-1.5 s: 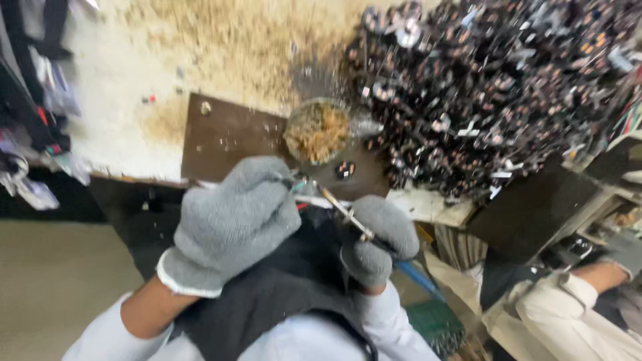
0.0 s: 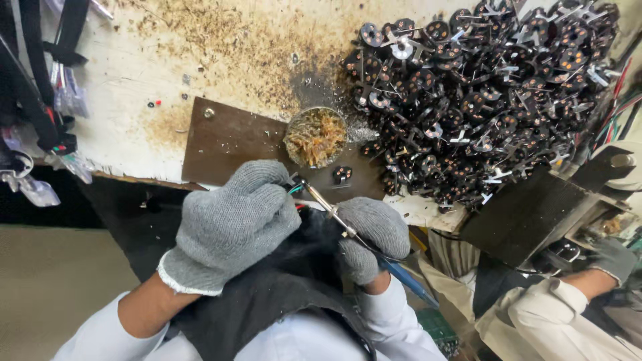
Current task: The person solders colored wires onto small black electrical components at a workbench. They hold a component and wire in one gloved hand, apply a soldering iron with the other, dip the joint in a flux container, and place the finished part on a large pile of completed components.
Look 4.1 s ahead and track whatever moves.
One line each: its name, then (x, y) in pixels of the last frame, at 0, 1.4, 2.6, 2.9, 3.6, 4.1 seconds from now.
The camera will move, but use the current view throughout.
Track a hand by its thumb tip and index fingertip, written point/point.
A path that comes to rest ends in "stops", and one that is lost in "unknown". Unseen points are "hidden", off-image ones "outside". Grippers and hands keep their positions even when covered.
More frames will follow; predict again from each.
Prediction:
soldering iron with blue handle: (363, 244) (391, 230) (397, 271) (354, 232) (363, 242) (393, 253)
black cable with red and green wires: (291, 195) (293, 192) (285, 183) (282, 182) (283, 188) (303, 220)
left hand: (297, 203)/(286, 199) (298, 202)/(282, 200) (288, 191)/(280, 181) (285, 189)/(277, 181) (297, 192)/(280, 188) (302, 234)/(300, 218)
right hand: (338, 238)/(338, 218) (357, 210)/(366, 206) (370, 255)/(379, 242) (339, 211)/(348, 206) (349, 210)/(361, 187) (358, 237)/(404, 224)

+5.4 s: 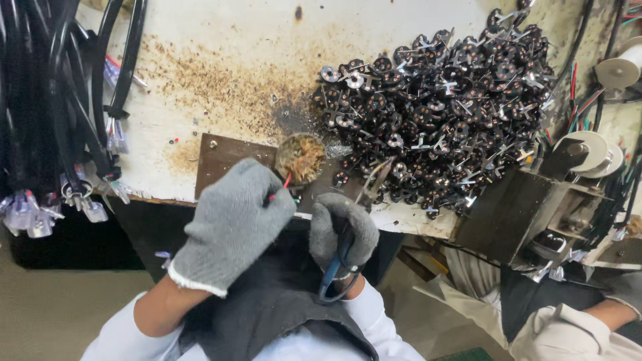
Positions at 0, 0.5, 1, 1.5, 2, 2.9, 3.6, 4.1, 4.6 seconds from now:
soldering iron with blue handle: (350, 223) (329, 229) (321, 216) (328, 225) (355, 245) (363, 242) (354, 255) (351, 259) (356, 253)
black cable with red and green wires: (275, 195) (281, 211) (285, 198) (277, 207) (276, 209) (281, 210) stops
left hand: (282, 189)/(271, 190) (289, 209)/(282, 202) (281, 200)/(280, 196) (285, 212)/(275, 201) (285, 215)/(273, 203) (289, 209)/(279, 206) (298, 201)/(284, 197) (291, 211)/(280, 205) (291, 207)/(281, 205)
right hand: (322, 207)/(349, 203) (290, 219)/(313, 206) (306, 199)/(312, 185) (298, 210)/(302, 206) (333, 240)/(335, 225) (335, 244)/(330, 238) (327, 252)/(327, 242) (325, 253)/(325, 240) (324, 248)/(328, 232)

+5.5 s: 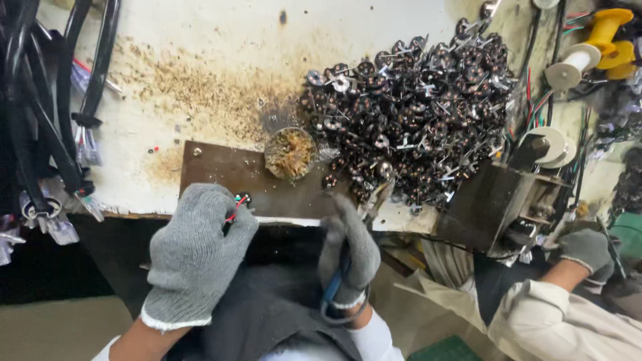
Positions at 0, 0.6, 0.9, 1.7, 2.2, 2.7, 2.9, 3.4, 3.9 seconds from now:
soldering iron with blue handle: (355, 241) (347, 219) (332, 203) (323, 215) (328, 218) (340, 237) (344, 232) (332, 243) (354, 235)
black cable with red and green wires: (232, 215) (233, 212) (229, 214) (146, 256) hidden hidden hidden hidden hidden
black cable with red and green wires: hidden hidden hidden hidden hidden hidden (262, 219) (284, 244) (300, 234)
left hand: (248, 207)/(234, 207) (247, 210)/(234, 207) (246, 205)/(233, 205) (222, 233)/(202, 229) (231, 232)/(214, 219) (242, 250)/(231, 228) (258, 257)/(254, 232) (279, 255)/(277, 248) (292, 247)/(294, 247)
right hand: (342, 223)/(349, 202) (332, 196)/(333, 191) (321, 208)/(324, 190) (309, 213)/(314, 205) (309, 204)/(320, 188) (312, 224)/(313, 230) (314, 247)/(332, 228) (307, 252)/(331, 229) (317, 240)/(350, 207)

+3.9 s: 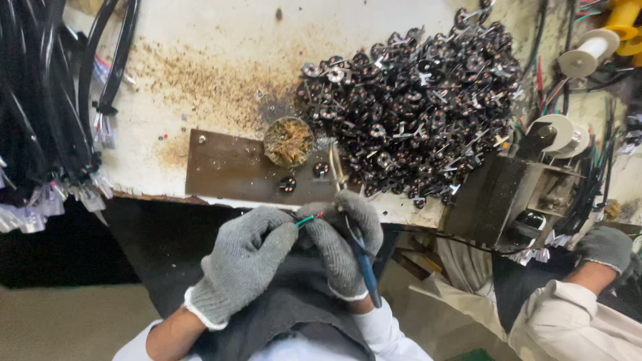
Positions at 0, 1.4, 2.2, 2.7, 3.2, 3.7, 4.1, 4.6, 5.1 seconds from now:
soldering iron with blue handle: (351, 223) (342, 231) (332, 219) (358, 255) (344, 255) (360, 253) (354, 260) (344, 255) (332, 257)
black cable with red and green wires: (299, 222) (291, 215) (269, 198) (267, 213) stops
left hand: (291, 233)/(294, 234) (283, 221)/(282, 215) (267, 197)/(265, 187) (276, 208)/(273, 202) (277, 209)/(271, 207) (282, 205)/(275, 200) (277, 210)/(271, 210) (284, 212)/(272, 212) (283, 210)/(271, 207)
right hand: (316, 228)/(346, 195) (306, 232)/(339, 208) (311, 209)/(328, 192) (330, 251)/(331, 240) (320, 251)/(321, 236) (330, 247)/(332, 237) (324, 241)/(328, 231) (324, 254)/(328, 237) (319, 248)/(325, 230)

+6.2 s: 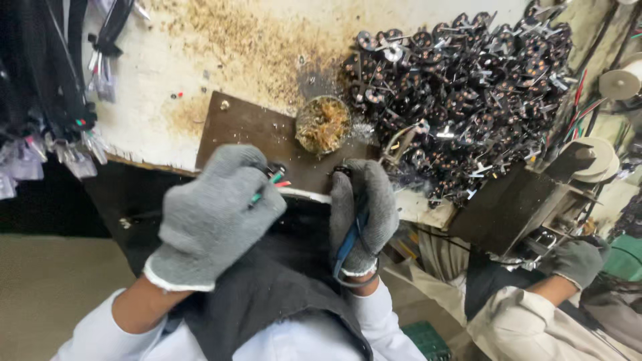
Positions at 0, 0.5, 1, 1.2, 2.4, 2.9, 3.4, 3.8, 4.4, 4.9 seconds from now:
soldering iron with blue handle: (365, 203) (327, 209) (395, 223) (406, 239) (362, 217) (358, 220) (355, 217) (353, 219) (364, 209) (360, 209)
black cable with red and green wires: (259, 197) (229, 185) (276, 207) (296, 203) (300, 226) (298, 221) (299, 218) (294, 222) (270, 162) (288, 177)
small round black component: (275, 171) (247, 156) (288, 183) (305, 180) hidden (310, 200) (308, 198) (304, 202) hidden hidden
small round black component: (342, 170) (351, 168) (359, 165) stops
left hand: (271, 178)/(265, 174) (242, 175)/(231, 173) (289, 195)/(275, 188) (305, 217)/(299, 193) (312, 236)/(311, 222) (311, 227)/(306, 212) (309, 224)/(302, 212) (304, 232)/(297, 218) (294, 167)/(278, 164) (301, 183)/(283, 180)
right hand: (345, 177)/(375, 162) (305, 179)/(330, 169) (365, 203)/(404, 202) (370, 215)/(376, 223) (321, 225)/(365, 206) (316, 218)/(358, 204) (317, 220)/(356, 206) (312, 215)/(349, 201) (326, 196)/(351, 193) (317, 199)/(349, 193)

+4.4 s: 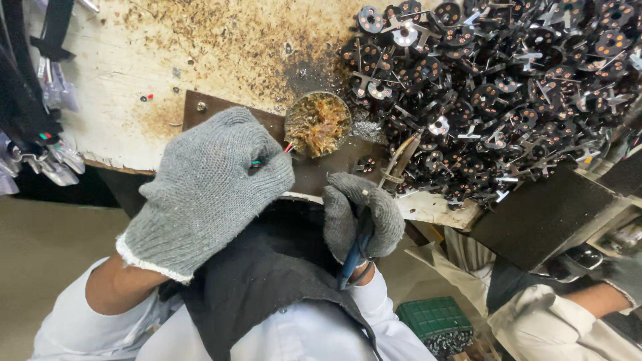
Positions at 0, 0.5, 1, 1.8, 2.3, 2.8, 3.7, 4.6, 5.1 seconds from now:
soldering iron with blue handle: (373, 209) (366, 211) (340, 215) (335, 217) (375, 222) (360, 245) (374, 235) (369, 240) (372, 235)
black cable with red and green wires: (261, 162) (282, 179) (303, 182) (298, 185) stops
left hand: (288, 168)/(271, 164) (295, 187)/(276, 182) (303, 191)/(303, 178) (301, 202)/(289, 191) (302, 206)/(291, 195) (306, 204)/(295, 192) (309, 207)/(296, 192) (304, 209)/(291, 195) (304, 206)/(290, 197)
right hand: (333, 191)/(358, 191) (320, 196)/(353, 195) (302, 195)/(326, 191) (313, 187)/(323, 194) (353, 222)/(359, 202) (331, 237)/(335, 214) (353, 236)/(361, 215) (333, 236)/(336, 218) (336, 226)/(339, 207)

